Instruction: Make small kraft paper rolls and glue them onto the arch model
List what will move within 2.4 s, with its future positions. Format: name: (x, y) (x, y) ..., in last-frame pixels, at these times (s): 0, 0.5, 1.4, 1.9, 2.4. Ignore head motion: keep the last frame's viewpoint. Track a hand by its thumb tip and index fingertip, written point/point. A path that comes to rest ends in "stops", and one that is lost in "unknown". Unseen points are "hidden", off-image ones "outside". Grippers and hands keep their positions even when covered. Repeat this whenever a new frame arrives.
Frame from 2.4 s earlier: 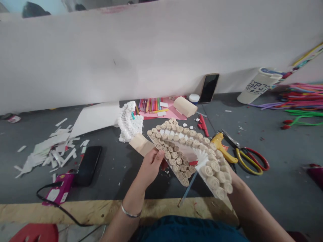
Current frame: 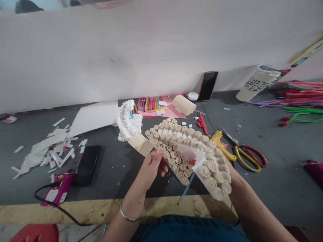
beige arch model covered in paper coils: (188, 151) (186, 151) (185, 147) (185, 147) (185, 141)
left hand: (164, 149)/(165, 163) (167, 151)/(164, 162) (171, 154)/(170, 167) (177, 159)/(174, 167) (174, 156)/(175, 164)

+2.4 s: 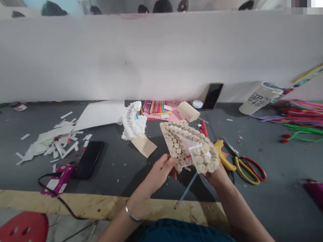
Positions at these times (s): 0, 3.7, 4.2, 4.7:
beige arch model covered in paper coils: (188, 145) (160, 167) (190, 145) hidden

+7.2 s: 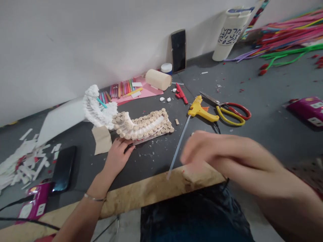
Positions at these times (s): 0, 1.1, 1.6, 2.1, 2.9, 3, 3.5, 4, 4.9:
beige arch model covered in paper coils: (143, 126) (137, 122) (136, 123) (136, 122) (138, 122) (138, 122) (136, 127) (132, 136) (128, 133)
left hand: (134, 146)/(134, 142) (139, 147)/(140, 140) (138, 146)/(141, 140) (138, 147)/(140, 140) (143, 150)/(145, 143) (146, 152)/(147, 143) (144, 151)/(146, 147) (133, 148)/(133, 145) (140, 153)/(137, 140)

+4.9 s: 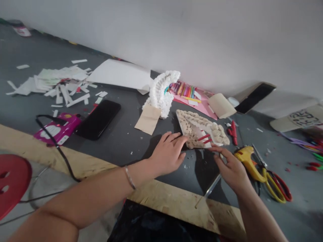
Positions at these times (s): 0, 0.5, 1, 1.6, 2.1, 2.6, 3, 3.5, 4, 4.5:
beige arch model covered in paper coils: (200, 130) (204, 127) (207, 123) (218, 127) stops
piece of kraft paper: (148, 119) (148, 119) (148, 119) (148, 119) (148, 119) (144, 117) (145, 114) (219, 164) (226, 179) (203, 163)
large roll of kraft paper: (222, 106) (222, 106) (222, 106) (222, 106) (220, 97) (229, 103) stops
left hand: (184, 153)/(189, 139) (193, 169)/(204, 163) (195, 165)/(202, 165) (194, 151)/(195, 154) (251, 177)/(256, 179) (149, 109)/(142, 101) (148, 108)/(143, 106) (235, 158)/(215, 142) (195, 165)/(187, 167) unknown

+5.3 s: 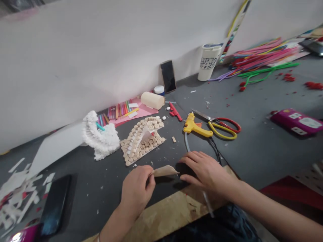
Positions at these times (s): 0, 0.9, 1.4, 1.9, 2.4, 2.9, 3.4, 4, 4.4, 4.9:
piece of kraft paper: (165, 171) (167, 176) (168, 178) (172, 179) (172, 176) (173, 177) (172, 175) (172, 174) (173, 172) (177, 172)
yellow hot glue gun: (194, 126) (190, 127) (192, 117) (196, 116) stops
left hand: (150, 174)/(153, 174) (156, 181)/(161, 183) (159, 181)/(163, 183) (165, 190)/(169, 189) (158, 185)/(160, 189) (159, 182)/(158, 190) (170, 188)/(171, 180) (193, 201)/(183, 176) (184, 188)/(182, 173) (177, 181)/(179, 177)
right hand: (181, 175)/(181, 165) (202, 130)/(198, 127) (204, 117)/(199, 113) (180, 181)/(180, 185) (187, 174)/(190, 177) (186, 172)/(196, 176) (186, 170)/(193, 170) (188, 178)/(188, 181) (187, 172)/(188, 176) (184, 173)/(183, 174)

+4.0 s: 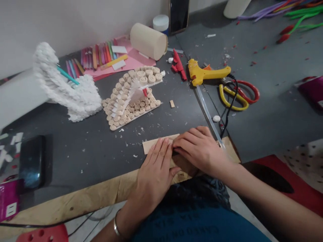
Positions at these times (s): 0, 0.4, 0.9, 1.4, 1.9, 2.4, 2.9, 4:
piece of kraft paper: (160, 142) (163, 140) (167, 140) (163, 143) (163, 143) (163, 142) (163, 142) (163, 138)
left hand: (179, 167)/(173, 145) (172, 156)/(172, 142) (166, 149)/(169, 145) (150, 149)/(151, 150) (147, 147)/(146, 150) (146, 146)/(145, 151) (146, 145)/(148, 145) (159, 140)/(157, 145)
right hand: (178, 146)/(177, 149) (179, 141)/(178, 144) (174, 142)/(173, 142) (178, 142)/(179, 143) (178, 137)/(182, 140) (177, 136)/(183, 139) (177, 135)/(181, 135) (167, 138)/(170, 137)

